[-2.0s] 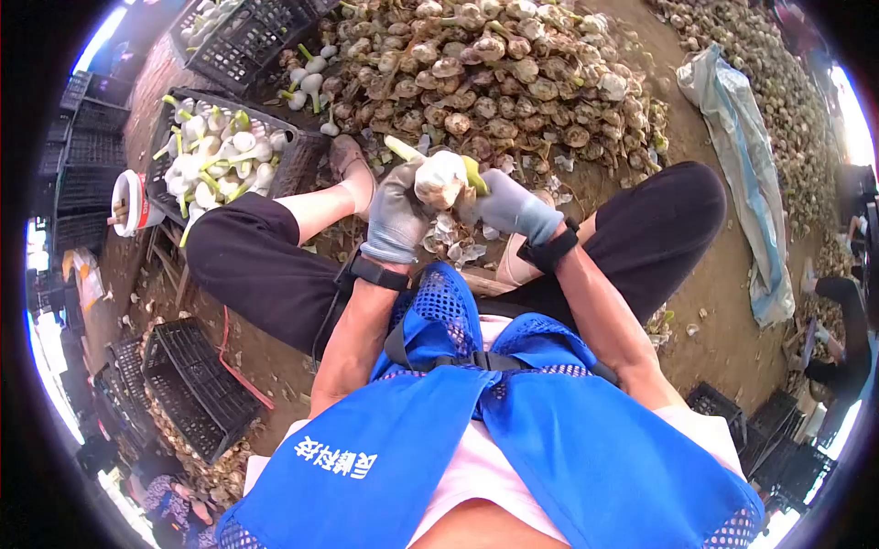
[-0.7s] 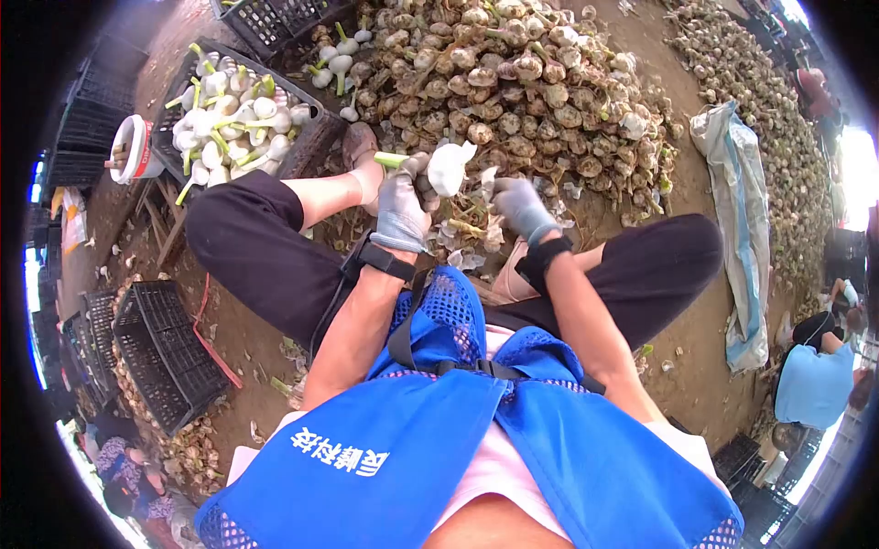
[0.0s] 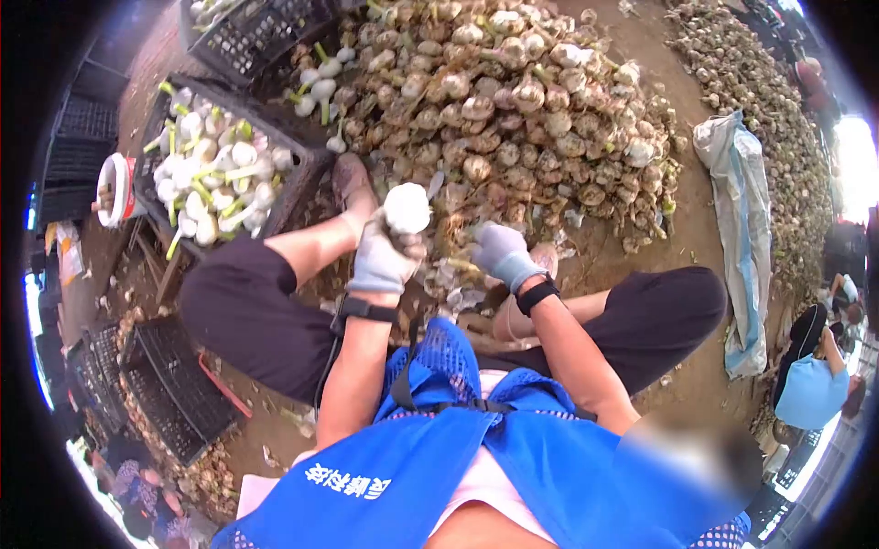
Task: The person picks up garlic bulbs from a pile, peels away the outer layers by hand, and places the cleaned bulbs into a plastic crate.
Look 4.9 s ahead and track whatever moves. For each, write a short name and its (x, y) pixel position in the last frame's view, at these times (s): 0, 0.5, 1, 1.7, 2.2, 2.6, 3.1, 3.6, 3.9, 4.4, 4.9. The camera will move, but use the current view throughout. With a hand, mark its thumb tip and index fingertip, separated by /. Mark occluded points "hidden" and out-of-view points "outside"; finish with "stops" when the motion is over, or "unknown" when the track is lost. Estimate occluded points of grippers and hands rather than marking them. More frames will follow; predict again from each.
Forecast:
garlic bulb with green stem: (407, 207) (130, 105) hidden hidden hidden hidden hidden hidden hidden hidden hidden
garlic bulb with pale stem: hidden (520, 96) (454, 244) (489, 262) (484, 264) (465, 256) (474, 258) (439, 252) (454, 256) (460, 261) (455, 244)
left hand: (380, 204)/(392, 205) (314, 159)/(339, 159) (458, 254)/(453, 214) (495, 266)/(484, 232) (468, 241)/(485, 236) (441, 219)/(460, 229) (454, 237)/(472, 237) (422, 230)/(440, 220) (449, 238)/(461, 229) (456, 237)/(464, 227) (456, 235)/(460, 228)
right hand: (469, 248)/(478, 245) (513, 112)/(511, 84) (494, 226)/(479, 219) (508, 263)/(498, 253) (502, 274)/(488, 262) (496, 261)/(488, 256) (513, 245)/(503, 243) (470, 256)/(469, 234) (477, 254)/(473, 242) (475, 253)/(474, 234) (476, 251)/(482, 222)

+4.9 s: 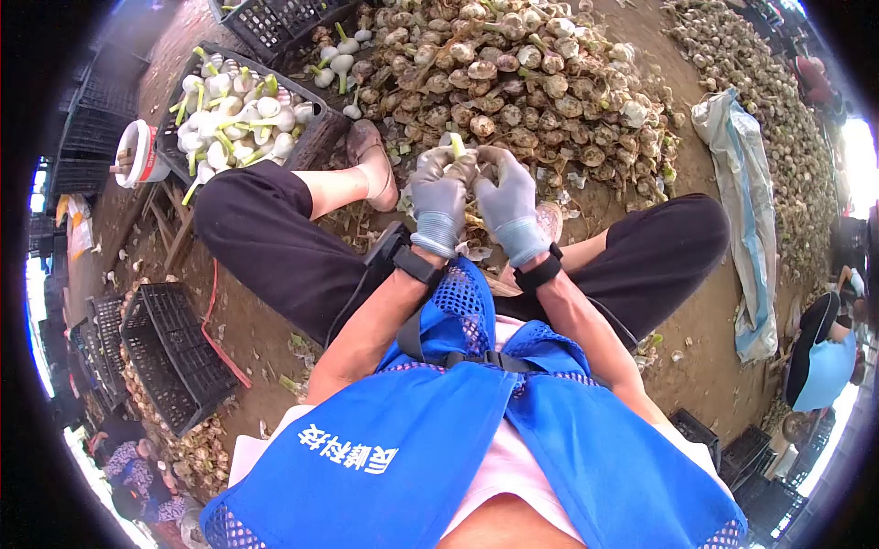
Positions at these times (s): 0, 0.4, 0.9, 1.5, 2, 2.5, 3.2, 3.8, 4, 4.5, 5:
garlic bulb with pale stem: (460, 167) (441, 172) (411, 157) (340, 127) hidden hidden hidden hidden hidden hidden hidden
large garlic bulb with thick stem: (635, 114) (635, 114) (635, 114) (636, 103) (488, 131) (472, 170) (453, 185) (441, 165) (456, 161) (445, 157) (461, 176)
left hand: (461, 156)/(464, 152) (404, 132)/(424, 153) (386, 140)/(410, 134) (313, 119)/(333, 110) (456, 111)/(479, 105) (473, 160)/(475, 142) (426, 153)/(462, 157) (413, 140)/(453, 143) (422, 141)/(455, 140) (422, 134)/(451, 128) (443, 150)/(454, 143)
right hand: (480, 175)/(485, 149) (485, 202)/(470, 177) (506, 159)/(515, 157) (634, 114)/(633, 105) (501, 146)/(508, 110) (507, 151)/(496, 153) (483, 180)/(476, 175) (484, 191)/(477, 194) (497, 186)/(487, 179) (544, 168)/(535, 162) (491, 173)/(487, 172)

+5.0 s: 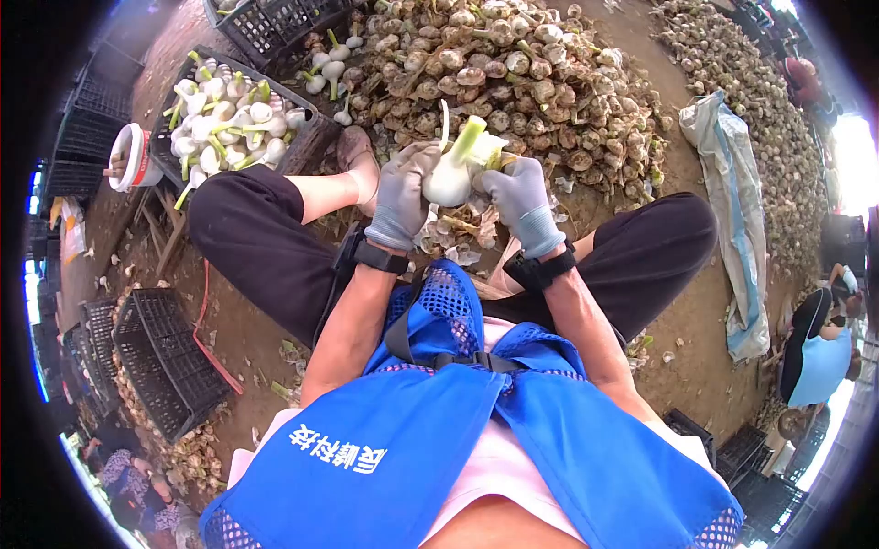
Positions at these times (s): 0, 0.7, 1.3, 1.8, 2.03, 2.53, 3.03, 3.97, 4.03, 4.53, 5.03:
large garlic bulb with thick stem: (449, 180) (431, 171) (427, 187) (436, 171) (441, 177) (446, 187) (394, 96) hidden hidden hidden hidden
garlic bulb with green stem: hidden hidden hidden hidden hidden hidden hidden (569, 95) (543, 119) (513, 145) (459, 156)
left hand: (431, 154)/(442, 147) (411, 143)/(427, 145) (410, 150)/(430, 161) (414, 148)/(434, 154) (428, 151)/(429, 166) (441, 176)/(439, 185) (393, 163)/(400, 166) (451, 149)/(465, 155) (452, 154)/(465, 158) (423, 160)/(435, 165) (455, 146)/(468, 141)
right hand: (478, 176)/(475, 176) (501, 167)/(492, 158) (497, 152)/(480, 144) (433, 169)/(434, 141) (457, 150)/(444, 159) (461, 152)/(443, 166) (409, 68)/(381, 72) (579, 90)/(577, 81) (551, 114)/(551, 101) (511, 145)/(531, 125) (478, 152)/(476, 134)

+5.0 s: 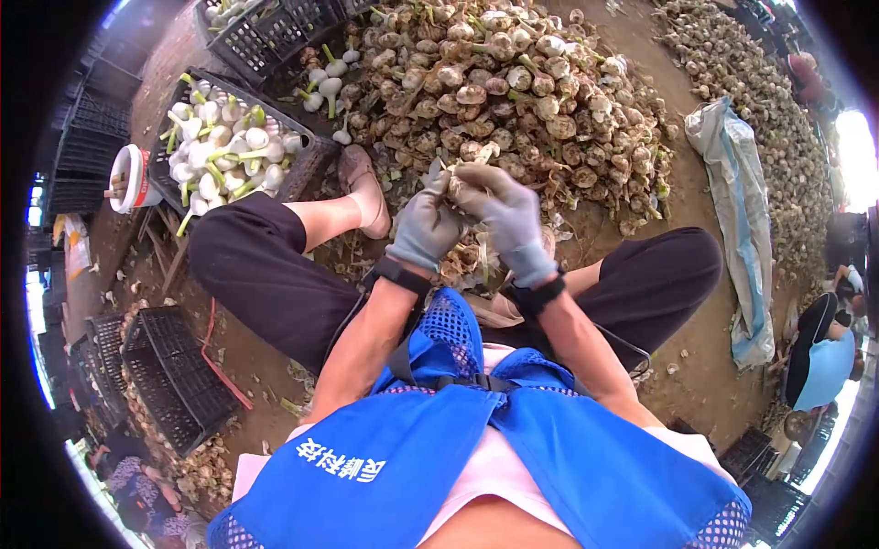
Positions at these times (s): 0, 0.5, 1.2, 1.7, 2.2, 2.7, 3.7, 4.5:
garlic bulb with green stem: (459, 189) (473, 207) (470, 215) (460, 206) (464, 199) (467, 207) (457, 215) (449, 208)
left hand: (455, 179)/(468, 170) (462, 193)/(464, 173) (464, 203)/(469, 190) (428, 177)/(459, 177) (452, 181)/(459, 183) (453, 181)/(463, 182) (454, 194)/(458, 188) (427, 180)/(436, 178)
right hand: (478, 186)/(476, 166) (499, 183)/(489, 186) (496, 210)/(487, 199) (491, 225)/(480, 212) (485, 210)/(476, 202) (507, 217)/(500, 206) (476, 203)/(471, 187) (481, 204)/(483, 181)

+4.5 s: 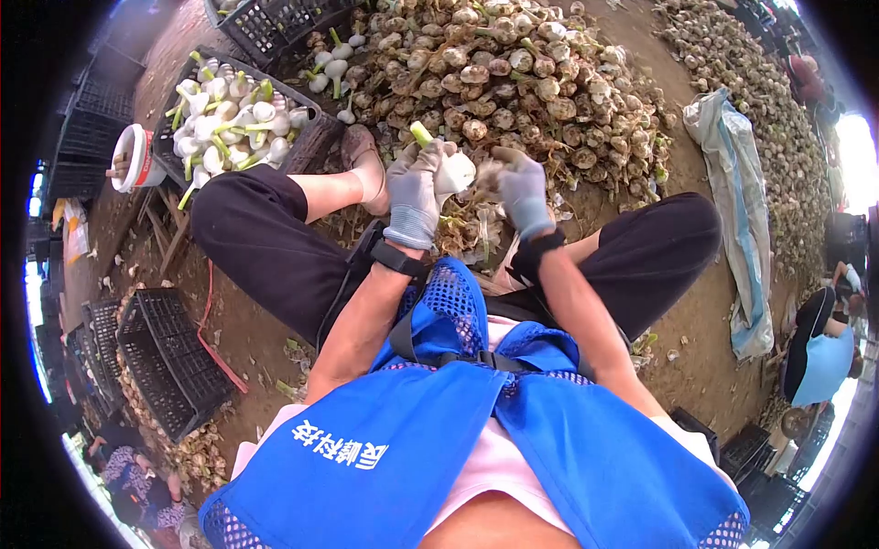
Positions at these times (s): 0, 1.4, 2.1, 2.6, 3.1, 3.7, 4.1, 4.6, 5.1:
garlic bulb with green stem: (453, 172) (448, 172) (447, 165) (426, 167) (415, 164) (429, 169) (431, 155) (436, 159) (383, 155)
left hand: (433, 143)/(441, 143) (428, 134)/(450, 140) (433, 132)/(444, 142) (393, 128)/(419, 136) (375, 125)/(405, 140) (400, 142)/(412, 146) (394, 123)/(418, 133) (398, 121)/(420, 137) (355, 140)/(372, 131)
right hand: (484, 173)/(486, 153) (484, 158)/(472, 155) (479, 169)/(473, 155) (473, 203)/(465, 192) (469, 213)/(457, 207) (435, 201)/(430, 188) (460, 153)/(450, 167) (457, 167)/(449, 172) (474, 178)/(484, 182)

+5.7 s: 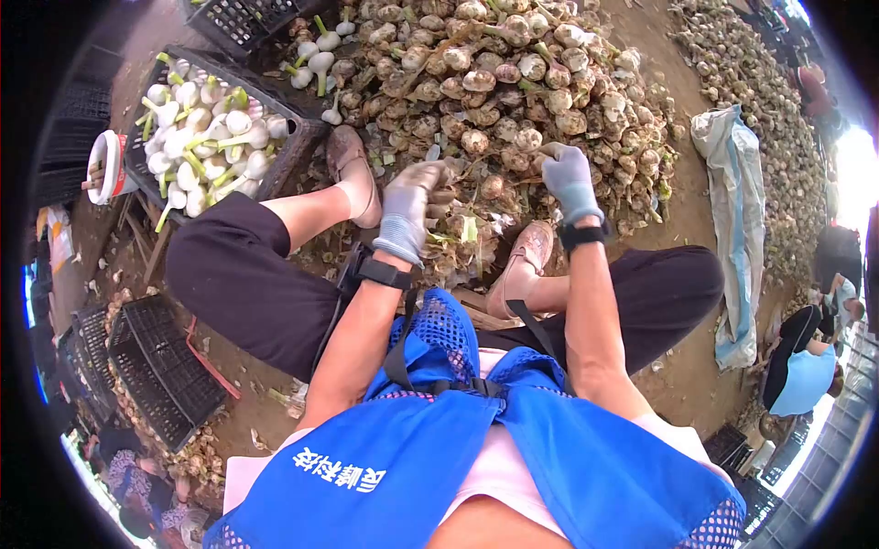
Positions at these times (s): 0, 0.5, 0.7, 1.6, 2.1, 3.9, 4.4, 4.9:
small garlic bulb with thin stem: (544, 162) (560, 190) (490, 206) (473, 205) (455, 207) (474, 209) (479, 222) (474, 217)
left hand: (433, 168)/(443, 164) (444, 174)/(467, 181) (461, 188)/(485, 184) (457, 188)/(471, 177) (436, 185)/(465, 201) (447, 190)/(473, 181) (469, 193)/(491, 194) (473, 193)/(474, 192)
right hand: (542, 161)/(539, 152) (573, 179)/(559, 169) (522, 196)/(509, 195) (505, 205)/(496, 185) (505, 199)/(495, 188) (605, 193)/(593, 170) (509, 208)/(492, 204) (493, 217)/(486, 214)

